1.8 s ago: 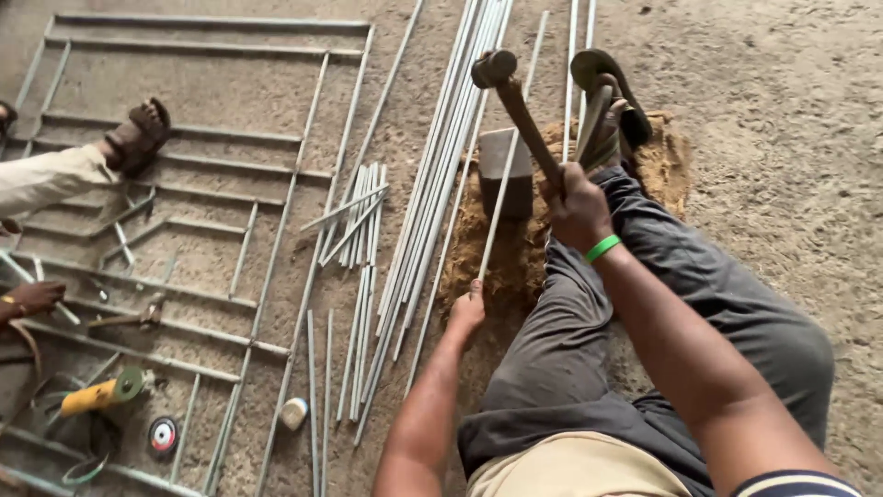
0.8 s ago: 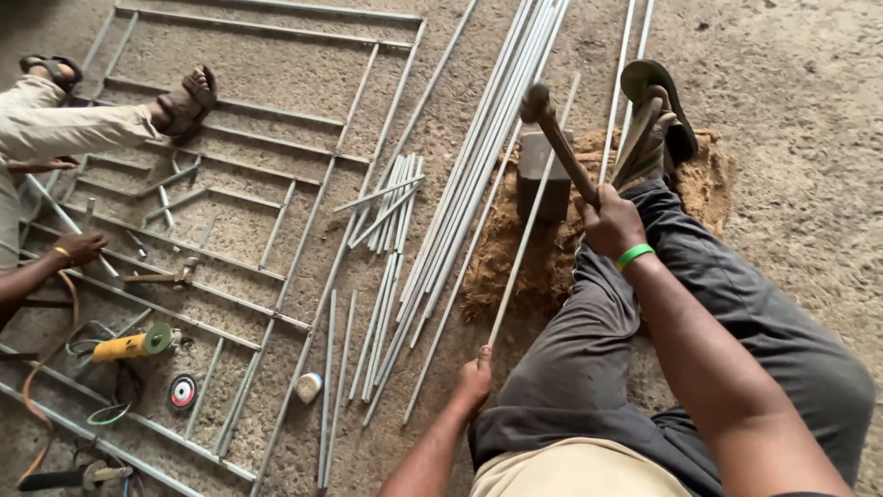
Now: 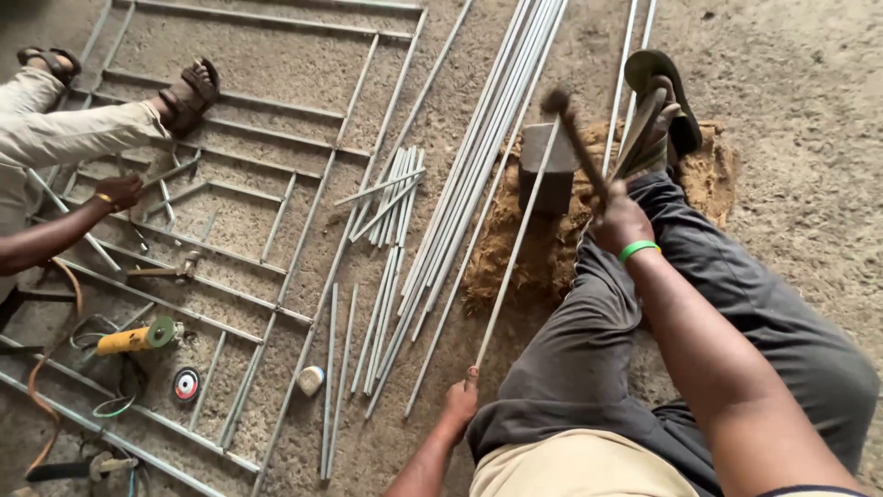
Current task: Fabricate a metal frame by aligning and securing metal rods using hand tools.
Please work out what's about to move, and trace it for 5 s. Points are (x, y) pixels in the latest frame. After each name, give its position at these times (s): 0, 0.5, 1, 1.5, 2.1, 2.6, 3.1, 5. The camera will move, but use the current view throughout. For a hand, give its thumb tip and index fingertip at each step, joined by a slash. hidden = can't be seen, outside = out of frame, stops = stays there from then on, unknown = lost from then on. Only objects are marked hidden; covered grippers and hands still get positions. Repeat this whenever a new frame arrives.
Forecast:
ball-peen hammer with wooden handle: (579, 149) (603, 243) (614, 244) (618, 245) (611, 260) (611, 261) (612, 252) (592, 190)
long square metal rod: (519, 237) (539, 192) (522, 250) (553, 179) (642, 158) (647, 163) (575, 190) (504, 313)
left hand: (473, 365)/(477, 390) (497, 323)/(502, 338) (472, 459)/(459, 457) (519, 299)/(511, 282) (608, 100)/(653, 123) (589, 83)/(652, 110) (600, 149)/(596, 165) outside
right hand: (598, 198)/(612, 189) (611, 293)/(623, 296) (615, 293)/(623, 300) (618, 296)/(626, 302) (612, 299)/(621, 301) (612, 297)/(622, 300) (616, 299)/(626, 306) (603, 256)/(615, 250)

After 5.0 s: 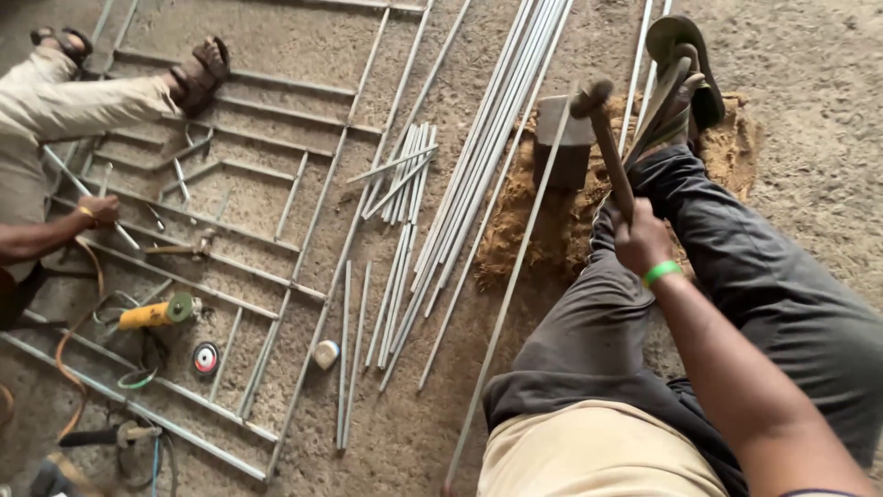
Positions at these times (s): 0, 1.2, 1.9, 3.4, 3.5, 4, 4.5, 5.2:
ball-peen hammer with wooden handle: (608, 146) (628, 212) (633, 239) (623, 218) (624, 216) (623, 91) (619, 68) (608, 206)
long square metal rod: (513, 276) (585, 154) (686, 134) (562, 187) (547, 196) (533, 221) (530, 217) (546, 205)
left hand: (446, 459)/(446, 476) (572, 178)/(595, 194) (620, 35)/(705, 60) (569, 210)/(563, 223) (547, 230)/(538, 238) (516, 303)/(504, 307) (497, 342)/(485, 346) (541, 261)/(539, 249)
right hand: (617, 216)/(630, 211) (634, 261)/(644, 269) (629, 264)/(642, 273) (628, 265)/(638, 274) (629, 265)/(638, 270) (626, 176)/(636, 169) (626, 145)/(641, 141) (630, 255)/(646, 254)

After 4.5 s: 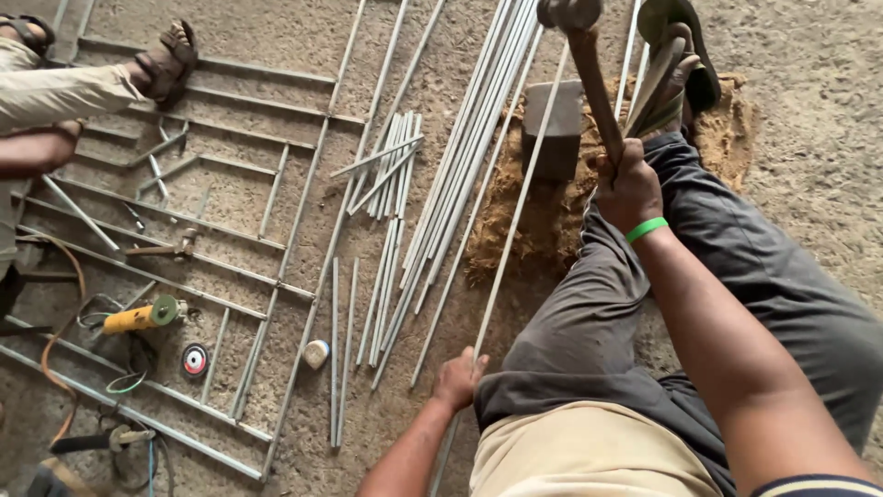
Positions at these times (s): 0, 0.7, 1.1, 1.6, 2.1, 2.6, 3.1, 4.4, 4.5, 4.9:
ball-peen hammer with wooden handle: (592, 80) (591, 215) (615, 243) (601, 237) (606, 203) (584, 79) (597, 215) (588, 223) stops
long square metal rod: (513, 228) (526, 220) (602, 200) (638, 197) (517, 202) (511, 204) (515, 202) (472, 165) hidden hidden
left hand: (486, 357)/(474, 360) (523, 277)/(521, 264) (584, 140)/(620, 163) (572, 51)/(638, 77) (511, 244)/(506, 235) (460, 400)/(451, 382) (473, 391)/(465, 393) (473, 211)/(449, 206) (483, 189)/(449, 175) (575, 287)/(560, 275)
right hand: (603, 158)/(617, 153) (614, 264)/(630, 262) (613, 263)/(630, 265) (604, 266)/(620, 264) (615, 261)/(625, 264) (599, 149)/(613, 145) (607, 271)/(617, 275) (609, 273)/(623, 277) stops

